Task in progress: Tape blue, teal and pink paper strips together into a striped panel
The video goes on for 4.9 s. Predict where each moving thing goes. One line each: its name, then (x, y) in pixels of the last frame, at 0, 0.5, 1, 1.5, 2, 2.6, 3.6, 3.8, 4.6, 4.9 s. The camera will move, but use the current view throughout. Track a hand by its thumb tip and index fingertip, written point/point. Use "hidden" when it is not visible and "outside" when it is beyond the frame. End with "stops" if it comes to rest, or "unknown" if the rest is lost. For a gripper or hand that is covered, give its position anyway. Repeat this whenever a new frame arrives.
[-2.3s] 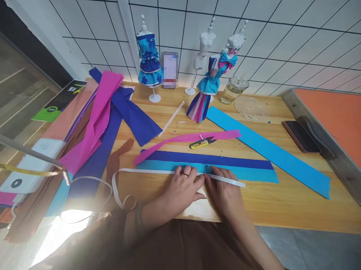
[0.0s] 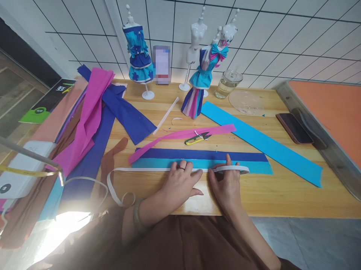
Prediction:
roll of white double-sided tape: (232, 169) (234, 170) (237, 172) (241, 174) (244, 173) (244, 173) (242, 179) (243, 170) stops
left hand: (202, 195)/(200, 173) (209, 188)/(203, 174) (211, 190)/(210, 174) (212, 193)/(212, 171) (214, 186)/(214, 167) (218, 155)/(212, 150) stops
right hand: (212, 170)/(214, 166) (212, 170)/(215, 167) (215, 171)/(227, 159) (222, 172)/(227, 165) (222, 172)/(247, 158) (222, 172)/(241, 156) (219, 175)/(236, 163) (222, 169)/(230, 158) (222, 166)/(226, 165) (222, 167)/(228, 163)

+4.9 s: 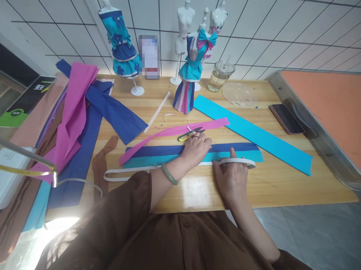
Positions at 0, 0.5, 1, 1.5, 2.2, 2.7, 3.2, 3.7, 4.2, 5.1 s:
roll of white double-sided tape: (237, 163) (239, 162) (249, 162) (250, 162) (250, 162) (256, 163) (255, 163) (261, 160) (263, 158) (267, 160)
left hand: (210, 147)/(207, 145) (214, 156)/(214, 155) (215, 160)/(213, 159) (218, 165)/(213, 158) (223, 168)/(218, 167) (224, 170)/(228, 164) (227, 172)/(230, 164) (231, 180)/(232, 163) (235, 183)/(237, 161) (243, 182)/(238, 161)
right hand: (216, 162)/(222, 158) (217, 162)/(223, 157) (229, 163)/(233, 160) (231, 163)/(237, 158) (230, 163)/(235, 163) (236, 164)/(245, 157) (241, 169)/(247, 155) (244, 168)/(247, 154) (249, 168)/(248, 154) (247, 167)/(251, 153)

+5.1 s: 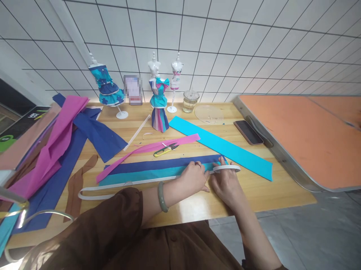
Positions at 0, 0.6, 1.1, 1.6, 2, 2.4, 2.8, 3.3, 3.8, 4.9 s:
roll of white double-sided tape: (227, 169) (233, 167) (235, 168) (240, 168) (248, 170) (252, 172) (256, 174) (255, 182) (242, 166) (218, 173)
left hand: (210, 192)/(206, 172) (213, 192)/(205, 177) (212, 192)/(204, 178) (213, 192)/(207, 176) (214, 192)/(209, 176) (214, 191)/(209, 176) (211, 195)/(210, 176) (182, 213)/(178, 183) (149, 206)/(145, 180) (102, 202)/(101, 186)
right hand: (213, 177)/(215, 164) (217, 172)/(221, 164) (218, 170)/(224, 162) (222, 169)/(233, 158) (229, 169)/(234, 169) unknown

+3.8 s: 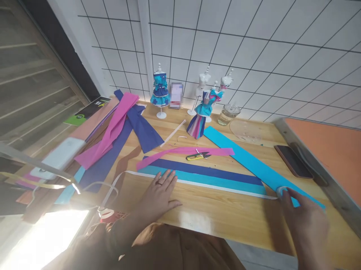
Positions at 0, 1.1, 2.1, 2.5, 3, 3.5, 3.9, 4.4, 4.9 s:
roll of white double-sided tape: (289, 196) (278, 196) stops
narrow pink paper strip: (185, 151) (185, 151) (185, 151) (185, 151) (185, 151) (186, 150) (185, 157) (183, 170) (189, 174)
white tape backing strip: (189, 183) (189, 183) (170, 180) (169, 182) (195, 186) (225, 191) stops
left hand: (181, 204)/(178, 178) (140, 186)/(140, 172) (146, 207)/(155, 190) (159, 223)/(162, 199) (137, 172)/(138, 167) (139, 165)/(142, 166) (143, 174)/(149, 172) (127, 188)/(133, 186) (125, 175)/(126, 174)
right hand: (278, 192)/(282, 191) (162, 198)/(158, 181) (141, 180)/(139, 185) (164, 184)/(169, 194) unknown

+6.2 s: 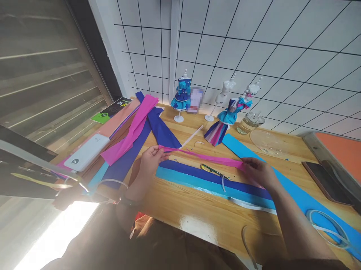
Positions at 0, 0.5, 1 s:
yellow and black thread snips: (213, 172) (208, 168) (219, 159)
left hand: (165, 149)/(164, 150) (170, 149)/(160, 136) (170, 152)/(171, 144)
right hand: (243, 163)/(241, 161) (215, 171)/(211, 169) (227, 162)/(222, 157)

